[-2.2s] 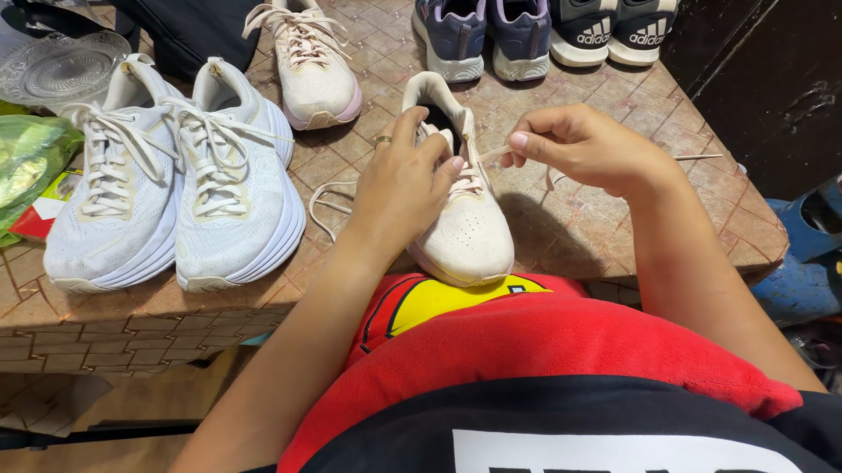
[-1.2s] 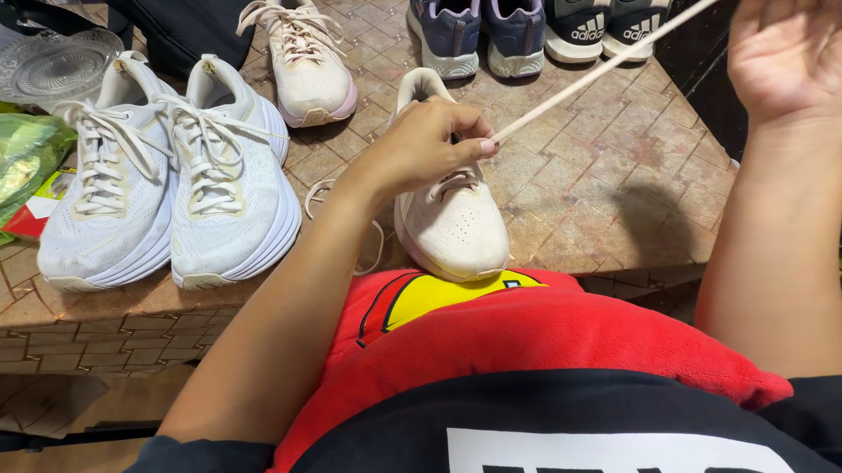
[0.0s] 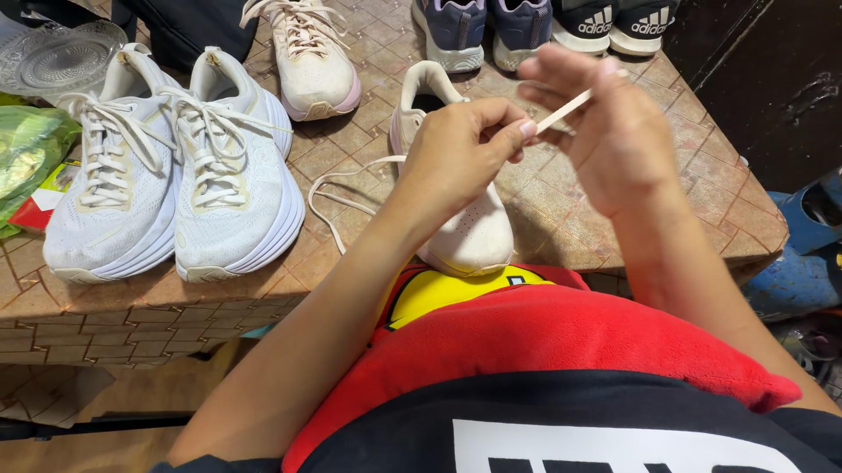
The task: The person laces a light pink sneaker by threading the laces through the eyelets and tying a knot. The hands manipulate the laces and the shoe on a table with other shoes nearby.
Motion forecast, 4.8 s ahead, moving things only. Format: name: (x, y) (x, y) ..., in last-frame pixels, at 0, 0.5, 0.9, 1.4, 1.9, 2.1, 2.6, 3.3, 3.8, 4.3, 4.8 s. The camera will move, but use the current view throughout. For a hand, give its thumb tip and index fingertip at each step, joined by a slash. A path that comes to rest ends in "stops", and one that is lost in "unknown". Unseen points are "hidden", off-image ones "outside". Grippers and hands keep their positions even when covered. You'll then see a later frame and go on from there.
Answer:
light pink shoelace: (559, 114) (583, 102) (592, 128) (607, 83) (528, 193) (532, 204) (463, 148) (428, 154) (404, 152) (359, 170) (407, 158)
left hand: (527, 125)/(523, 139) (439, 86)/(454, 98) (459, 115)/(465, 136) (440, 107)/(449, 114) (449, 88)/(456, 72) (408, 117)/(415, 107) (446, 152)/(413, 138) (426, 151)/(413, 156) (383, 150)/(382, 153) (278, 164)/(277, 151) (412, 156)/(399, 150)
right hand: (612, 62)/(549, 56) (734, 103)/(700, 68) (776, 121)/(771, 81) outside/(811, 23) (549, 36)/(532, 89) (559, 24)/(551, 63) (463, 126)/(466, 128) (436, 151)/(439, 147) (438, 156)/(443, 152) (436, 158)/(448, 153) (438, 158)/(440, 143)

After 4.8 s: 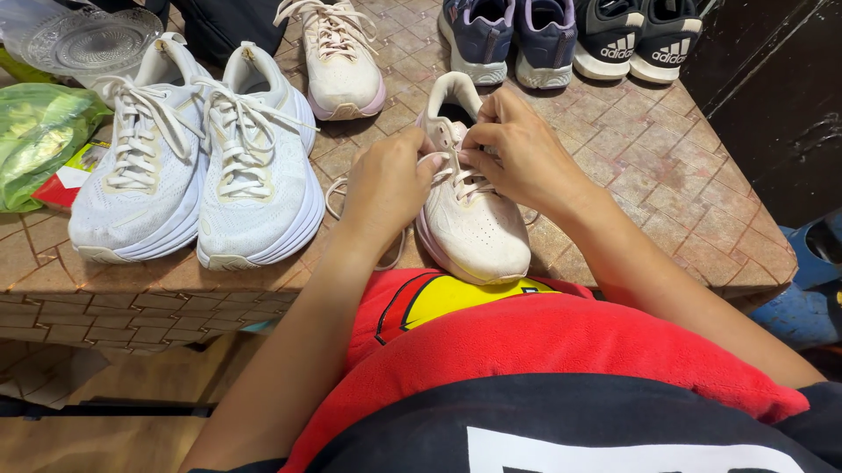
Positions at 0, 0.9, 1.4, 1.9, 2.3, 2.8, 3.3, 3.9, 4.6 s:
light pink shoelace: (435, 160) (380, 143) (441, 161) (415, 156) (360, 149) (445, 150) (424, 156) (439, 156) (501, 75)
left hand: (440, 159)/(427, 152) (327, 127)/(319, 129) (434, 150)/(428, 149) (394, 152)/(383, 158) (254, 142)/(250, 144) (436, 148)/(427, 148) (413, 145)/(408, 141) (429, 182)/(424, 181) (406, 106)/(413, 75)
right hand: (465, 163)/(469, 148) (479, 156)/(487, 146) (480, 156)/(485, 148) (482, 155)/(484, 144) (479, 148)/(477, 150) (467, 146)/(467, 165) (480, 150)/(459, 130) (472, 158)/(463, 136) (552, 56)/(552, 59)

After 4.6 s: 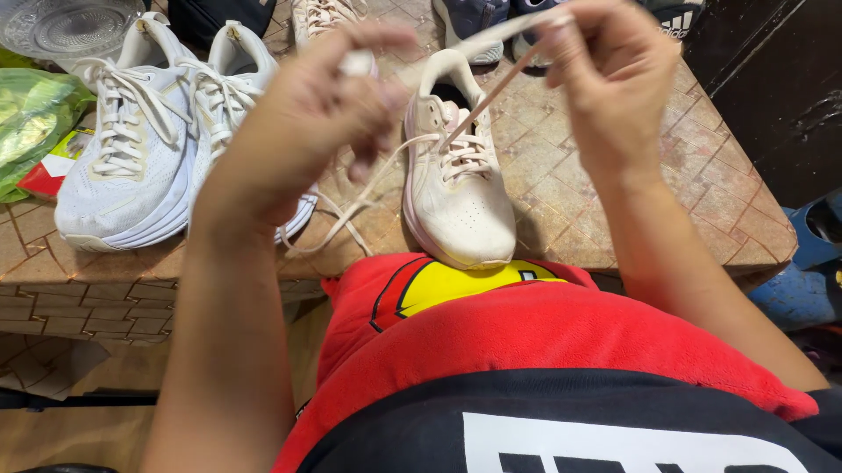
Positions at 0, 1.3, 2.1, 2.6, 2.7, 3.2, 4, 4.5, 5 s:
light pink shoelace: (493, 53) (533, 70) (472, 115) (506, 99) (551, 39) (468, 88) (477, 143) (478, 144) (483, 139)
left hand: (395, 84)/(402, 53) (513, 75)/(521, 93) (329, 110)/(335, 122) (431, 85)/(436, 46) (507, 63)/(512, 44) (455, 90)/(458, 82) (462, 133)/(463, 130) (463, 136)/(463, 134) (482, 135)/(477, 125)
right hand: (546, 33)/(546, 37) (581, 81)/(531, 97) (637, 92)/(594, 80) (596, 21)/(532, 10) (557, 17)/outside (477, 119)/(507, 125) (490, 133)/(491, 139) (492, 133)/(491, 145) (497, 137)/(496, 137)

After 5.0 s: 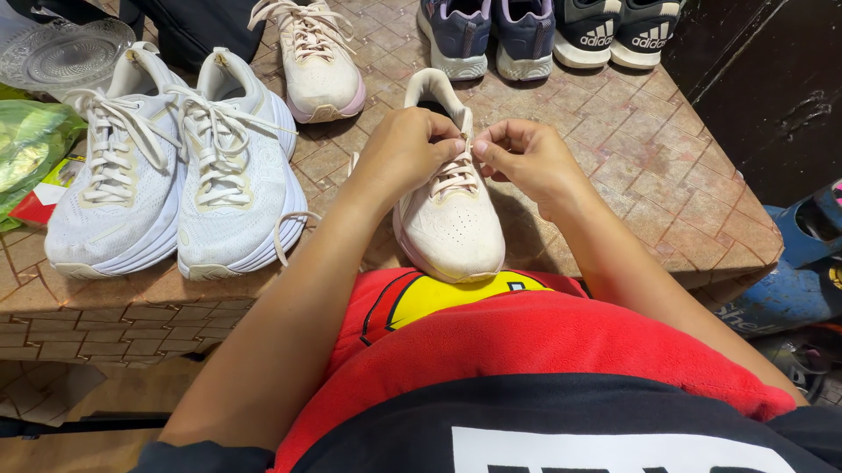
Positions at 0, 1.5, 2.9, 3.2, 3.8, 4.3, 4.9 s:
light pink shoelace: (463, 150) (447, 169) stops
left hand: (461, 147)/(456, 136) (436, 150)/(423, 128) (464, 91)/(460, 96) (482, 102)/(459, 105) (479, 92)/(464, 96) (475, 90)/(463, 97) (409, 105)/(418, 93)
right hand: (477, 147)/(476, 147) (464, 165)/(461, 125) (460, 180)/(468, 157) (459, 184)/(467, 159) (463, 182)/(470, 160) (470, 172)/(473, 140) (519, 136)/(498, 132)

